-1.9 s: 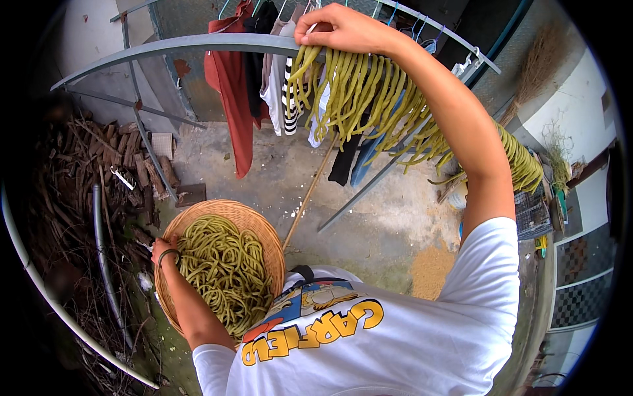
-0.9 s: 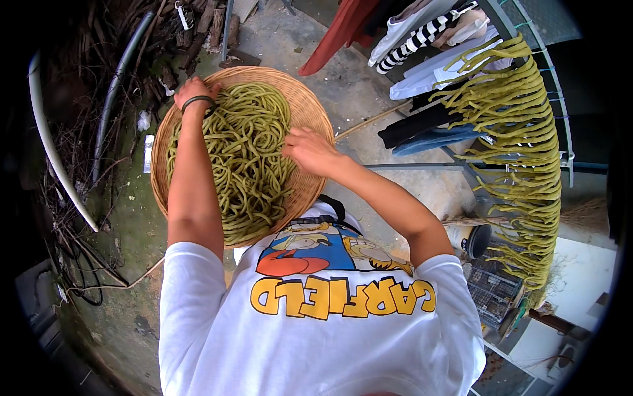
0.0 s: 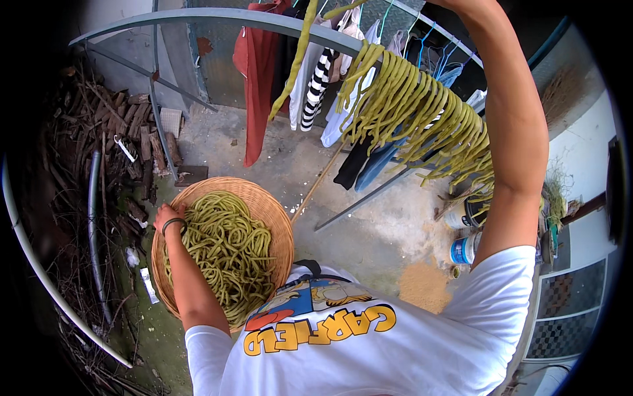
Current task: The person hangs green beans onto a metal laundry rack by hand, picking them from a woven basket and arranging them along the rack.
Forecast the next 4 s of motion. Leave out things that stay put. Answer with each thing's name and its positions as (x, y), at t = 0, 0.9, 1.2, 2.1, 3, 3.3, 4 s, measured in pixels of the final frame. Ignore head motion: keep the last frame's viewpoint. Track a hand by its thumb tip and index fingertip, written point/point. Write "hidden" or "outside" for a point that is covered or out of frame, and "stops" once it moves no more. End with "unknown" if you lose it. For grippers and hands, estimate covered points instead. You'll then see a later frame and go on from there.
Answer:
long green bean: (306, 30) (331, 80) (331, 80) (331, 80) hidden hidden hidden
small bunch of long green beans: hidden hidden hidden (254, 180) (340, 20) (324, 34) (324, 37)
left hand: (183, 205)/(167, 209) (178, 211)/(162, 215) (181, 206)/(165, 209) (180, 208)/(163, 213) (172, 214)/(157, 220) (173, 215)/(158, 222) (171, 218)/(157, 226)
right hand: outside (347, 44)/(340, 32) (255, 238)/(248, 231) (254, 190)/(251, 178) outside (356, 21)/(354, 21) (351, 31)/(342, 26)

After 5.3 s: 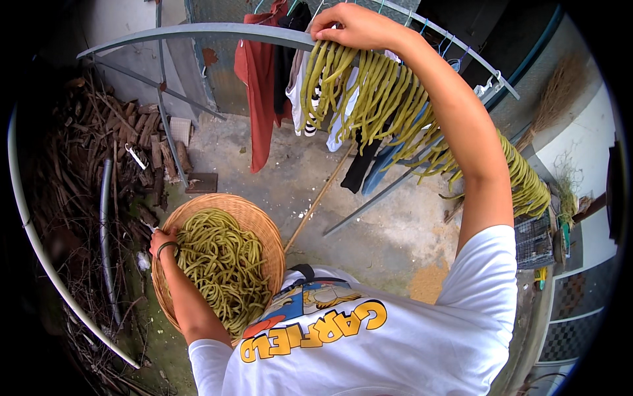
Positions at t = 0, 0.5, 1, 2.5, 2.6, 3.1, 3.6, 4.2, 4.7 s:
small bunch of long green beans: (316, 54) (321, 70) (321, 70) hidden hidden hidden hidden hidden hidden
long green bean: hidden hidden hidden (299, 13) (324, 12) (304, 47) (309, 59) (297, 88) (297, 88)
right hand: (318, 38)/(316, 35) (315, 30)/(307, 21) (251, 260)/(246, 259) outside outside (312, 39)/(314, 33) (313, 37)/(315, 31) (177, 303)/(172, 292) (233, 260)/(236, 250)

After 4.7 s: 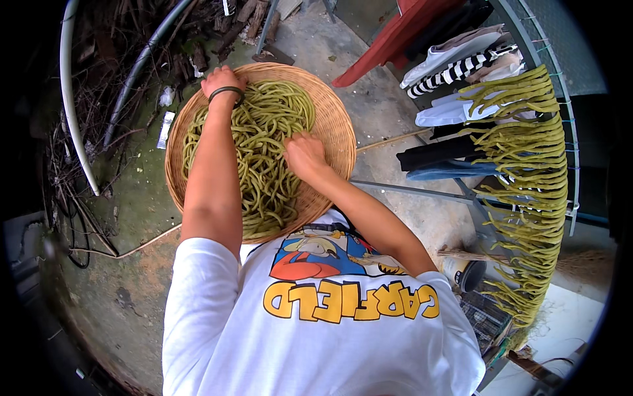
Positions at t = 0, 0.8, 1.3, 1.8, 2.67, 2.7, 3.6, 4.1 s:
long green bean: hidden (503, 38) (514, 63) (510, 72) hidden hidden hidden hidden
pair of long green beans: hidden hidden hidden hidden (300, 157) (300, 153) outside outside

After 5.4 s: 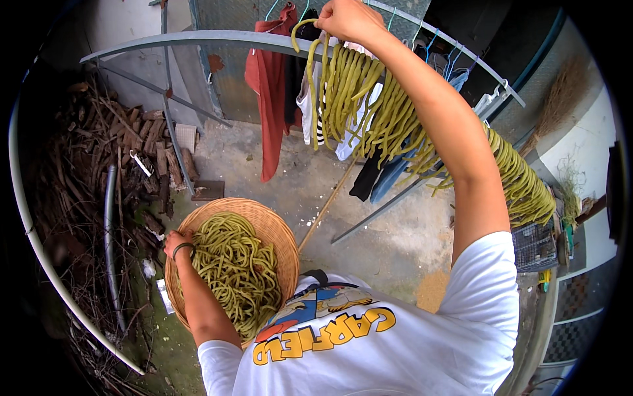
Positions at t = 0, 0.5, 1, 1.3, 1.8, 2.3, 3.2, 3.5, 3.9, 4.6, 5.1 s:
pair of long green beans: (313, 48) (313, 62) (320, 70) (310, 95) (310, 95) (310, 95) hidden hidden hidden hidden hidden
long green bean: hidden hidden hidden hidden hidden (233, 243) (317, 64) (314, 77) hidden hidden hidden
long green bean: hidden hidden hidden hidden hidden hidden hidden hidden hidden (249, 216) (304, 34)
right hand: (323, 25)/(329, 21) (336, 29)/(340, 27) (317, 42)/(323, 30) (268, 249)/(261, 240) (271, 261)/(264, 262) (248, 238)/(239, 236) (306, 40)/(318, 34) (306, 50)/(319, 39) (263, 253)/(258, 247) (252, 222)/(246, 222) outside

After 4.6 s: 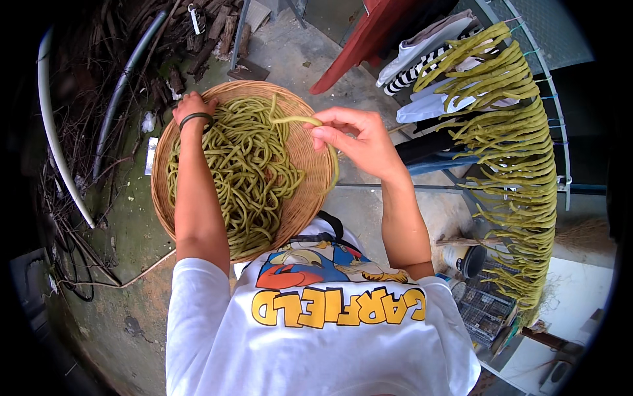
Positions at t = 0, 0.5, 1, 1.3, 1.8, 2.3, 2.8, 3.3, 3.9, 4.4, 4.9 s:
round woven basket of green beans: (243, 170) (239, 166) (237, 165) (236, 165) (235, 165) (232, 166) (233, 167) (232, 167) (234, 174) (190, 242) (183, 257)
long green bean: (315, 122) (497, 3) (484, 2) outside (477, 9) (473, 6) (480, 10) (486, 16) hidden hidden hidden
left hand: (215, 100)/(195, 98) (214, 101)/(195, 97) (212, 102)/(193, 99) (211, 101)/(192, 101) (210, 101)/(190, 102) (208, 102)/(189, 102) (208, 102)/(189, 102) (205, 103)/(186, 102) (185, 113)/(168, 115) (122, 211)/(116, 216) (123, 246)/(122, 258)

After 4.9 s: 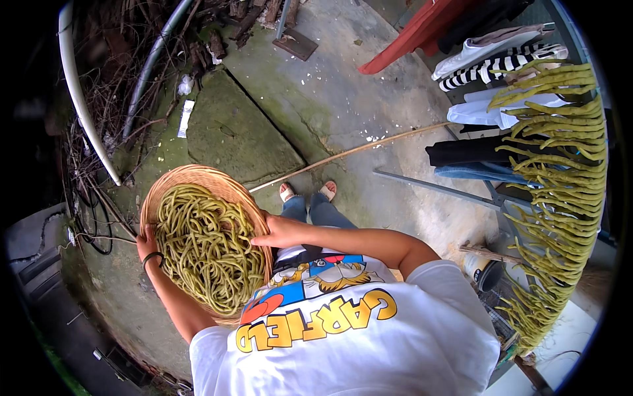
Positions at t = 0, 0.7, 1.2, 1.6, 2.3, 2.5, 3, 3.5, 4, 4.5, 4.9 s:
round woven basket of green beans: (207, 244) (203, 230) (207, 229) (198, 225) (178, 254) (192, 266) (233, 248) (226, 343) (228, 345) (236, 330) (234, 335)
left hand: (146, 223)/(145, 232) (140, 209)/(141, 220) (140, 208)/(142, 220) (120, 178)/(121, 186) (185, 55)/(179, 3) (294, 121)/(292, 16) (422, 197)/(420, 98) outside/(195, 52) outside/(426, 388) outside/(384, 395) outside
right hand: (252, 241)/(251, 217) (253, 229)/(247, 215) (258, 231)/(266, 223) (266, 242)/(268, 232) (247, 331)/(245, 313) (231, 333)/(231, 316) (245, 324)/(243, 302) outside/(305, 379) outside/(289, 385) outside (175, 391)/outside

